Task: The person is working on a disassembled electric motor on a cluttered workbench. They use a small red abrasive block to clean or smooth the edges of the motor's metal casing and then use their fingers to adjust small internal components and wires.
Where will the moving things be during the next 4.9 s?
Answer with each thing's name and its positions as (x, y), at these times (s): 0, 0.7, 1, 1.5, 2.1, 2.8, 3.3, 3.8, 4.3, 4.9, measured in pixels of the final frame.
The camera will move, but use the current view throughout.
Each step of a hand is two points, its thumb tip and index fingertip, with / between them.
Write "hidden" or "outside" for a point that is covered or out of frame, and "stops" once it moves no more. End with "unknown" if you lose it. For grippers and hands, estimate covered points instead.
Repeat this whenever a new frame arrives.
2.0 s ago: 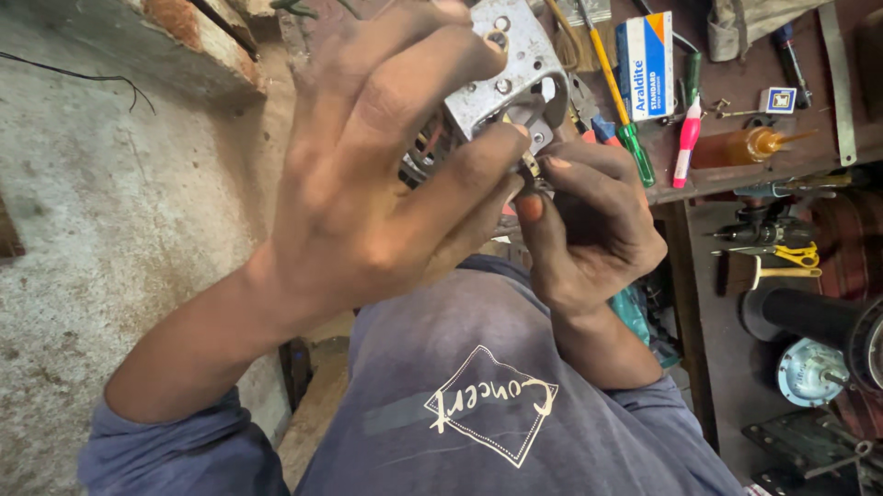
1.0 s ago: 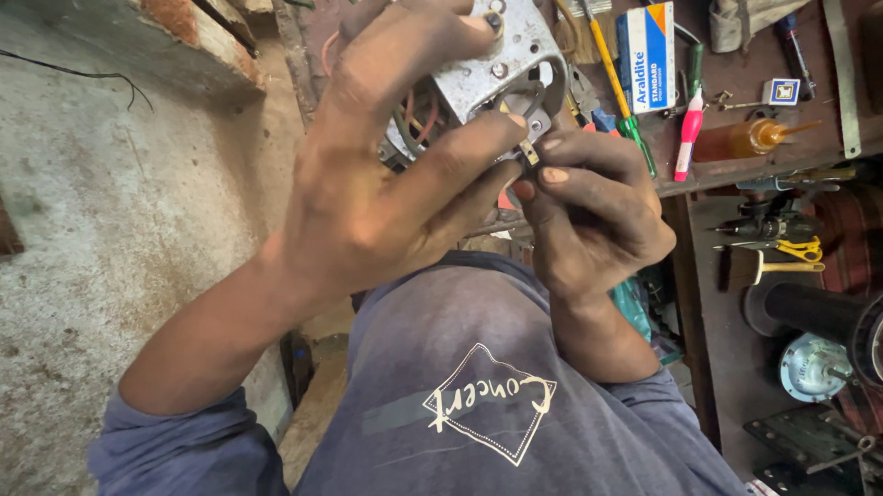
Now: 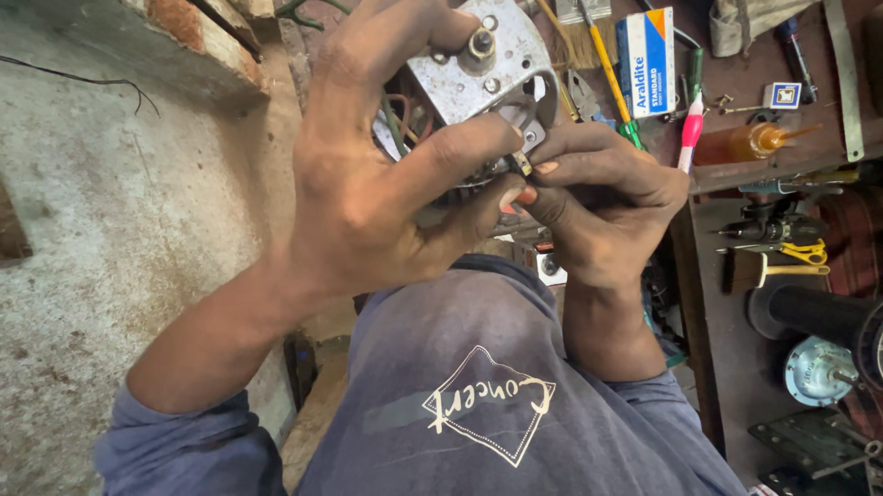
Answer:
electric motor with metal bracket and loose wires: (476, 91) (474, 106) (470, 105) (468, 105) (470, 106) (471, 102) (467, 106) (473, 102) (481, 105) (496, 112)
left hand: (507, 184)/(500, 129) (507, 197)/(516, 170) (513, 214)/(502, 171) (523, 236)/(498, 176) (514, 215)/(494, 175) (529, 217)/(502, 162) (514, 212)/(495, 164) (515, 201)/(504, 161) (523, 199)/(515, 132) (523, 180)/(489, 120)
right hand: (520, 192)/(545, 176) (515, 202)/(542, 185) (512, 201)/(540, 185) (510, 201)/(536, 183) (513, 199)/(537, 181) (524, 208)/(547, 193) (524, 218)/(545, 198) (512, 201)/(536, 177) (519, 202)/(546, 168) (534, 206)/(550, 123)

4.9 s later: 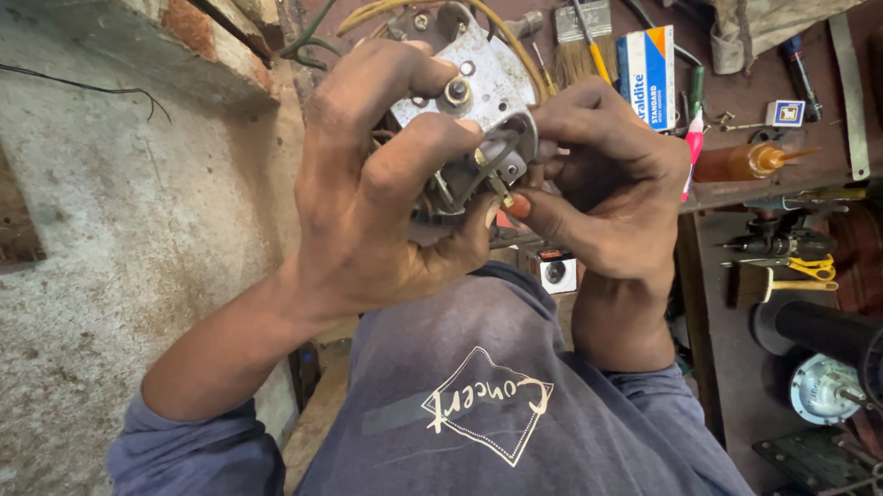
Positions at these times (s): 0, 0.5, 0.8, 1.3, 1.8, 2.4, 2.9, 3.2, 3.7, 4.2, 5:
electric motor with metal bracket and loose wires: (476, 113) (473, 115) (469, 117) (475, 111) (465, 109) (456, 90) (508, 101) (547, 140) (561, 138) (568, 138) (571, 131)
left hand: (505, 180)/(462, 120) (482, 193)/(453, 124) (496, 187)/(435, 119) (494, 192)/(445, 116) (475, 189)/(423, 99) (457, 179)/(302, 78) (458, 204)/(412, 48) (483, 198)/(489, 67) (487, 226)/(475, 165) (464, 246)/(485, 217) (571, 176)/(618, 123)
right hand: (517, 206)/(532, 124) (506, 205)/(525, 137) (519, 206)/(522, 133) (497, 190)/(528, 120) (501, 175)/(539, 97) (410, 180)/(581, 81) (537, 189)/(636, 59) (644, 133)/(645, 76) (504, 207)/(629, 152) (591, 213)/(639, 120) (562, 205)/(617, 103)

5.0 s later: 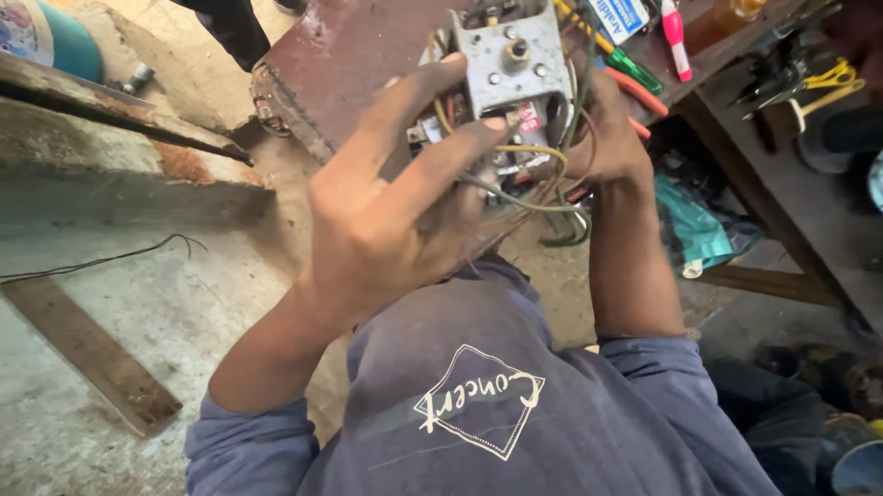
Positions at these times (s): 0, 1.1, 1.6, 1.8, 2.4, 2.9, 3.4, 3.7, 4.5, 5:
electric motor with metal bracket and loose wires: (504, 107) (422, 81) stops
small black motor brush piece: hidden hidden hidden hidden hidden hidden (633, 154) (586, 156) (521, 142) (524, 140)
left hand: (494, 169)/(501, 110) (381, 194)/(361, 174) (397, 230)/(380, 229) (399, 226)/(383, 224) (401, 232)/(343, 225) (400, 221)/(359, 225) (379, 206)/(364, 203) (432, 214)/(420, 205) (515, 165)/(503, 123) (517, 169)/(506, 129)
right hand: (535, 173)/(541, 55) (653, 120)/(660, 99) (687, 58)/(700, 49) (732, 61)/(737, 54) (695, 6)/outside outside (650, 168)/(634, 130) (599, 164)/(593, 139) (528, 157)/(522, 147) (531, 158)/(529, 150)

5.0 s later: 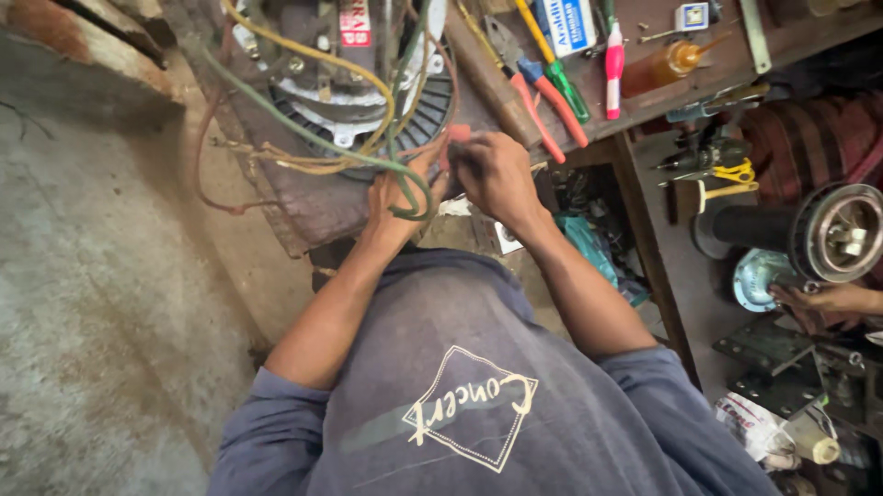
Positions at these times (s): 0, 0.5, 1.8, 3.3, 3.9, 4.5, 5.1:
left hand: (444, 179)/(442, 134) (444, 185)/(444, 134) (451, 174)/(447, 126) (459, 177)/(449, 124) (431, 198)/(421, 151) (437, 210)/(429, 164) (435, 217)/(431, 173)
right hand: (461, 172)/(460, 162) (462, 170)/(461, 157) (465, 168)/(466, 157) (473, 172)/(473, 160) (463, 203)/(447, 178) (466, 211)/(448, 184) (462, 218)/(438, 196)

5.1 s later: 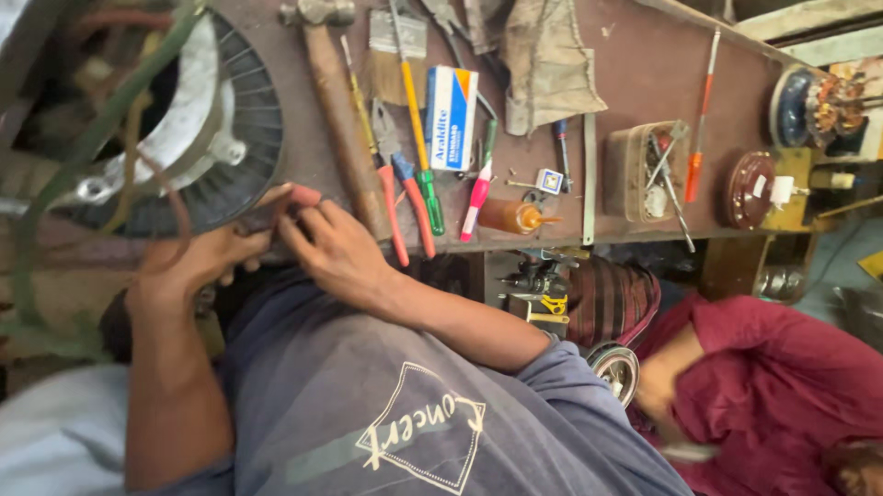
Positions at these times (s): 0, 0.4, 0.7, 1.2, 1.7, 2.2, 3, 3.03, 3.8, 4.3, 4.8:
small black motor brush piece: hidden hidden hidden hidden hidden (350, 209) (413, 252) (403, 243) hidden hidden hidden
left hand: (271, 239)/(282, 192) (266, 246)/(277, 197) (266, 248)/(278, 200) (275, 243)/(267, 238) (272, 236)/(278, 199) (290, 221)/(296, 172) (294, 218)/(296, 167) (292, 219)/(293, 168) (273, 204)/(265, 199) (278, 210)/(272, 216) (283, 219)/(274, 202)
right hand: (304, 250)/(284, 217) (297, 243)/(286, 223) (300, 250)/(283, 223) (291, 241)/(279, 221) (292, 242)/(276, 214) (364, 212)/(356, 182) (403, 260)/(427, 227) (391, 251)/(415, 222) (285, 216)/(285, 199) (282, 208)/(289, 198) (293, 215)/(300, 204)

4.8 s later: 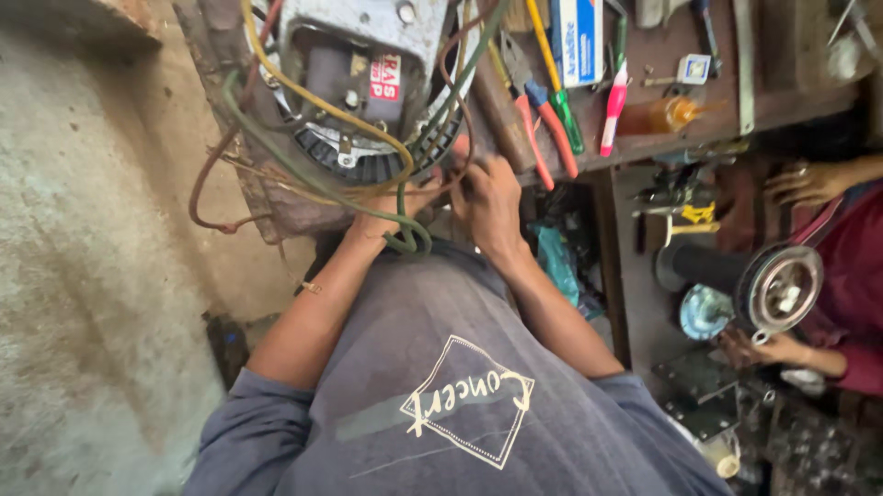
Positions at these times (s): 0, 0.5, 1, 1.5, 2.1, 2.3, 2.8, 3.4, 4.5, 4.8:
small black motor brush piece: hidden hidden hidden hidden hidden hidden (499, 179) (523, 195) (585, 169) (603, 172)
left hand: (440, 179)/(431, 165) (431, 179)/(428, 166) (434, 175)/(426, 150) (437, 180)/(430, 173) (438, 174)/(430, 142) (436, 172)/(427, 152) (415, 176)/(416, 154) (389, 198)/(391, 190) (497, 98)/(497, 73) (509, 116)/(514, 89)
right hand: (452, 175)/(457, 164) (455, 174)/(451, 154) (449, 177)/(444, 158) (453, 182)/(455, 170) (443, 177)/(443, 164) (451, 164)/(453, 155) (514, 179)/(505, 165) (528, 210)/(539, 182) (572, 182)/(640, 208) (587, 186)/(657, 212)

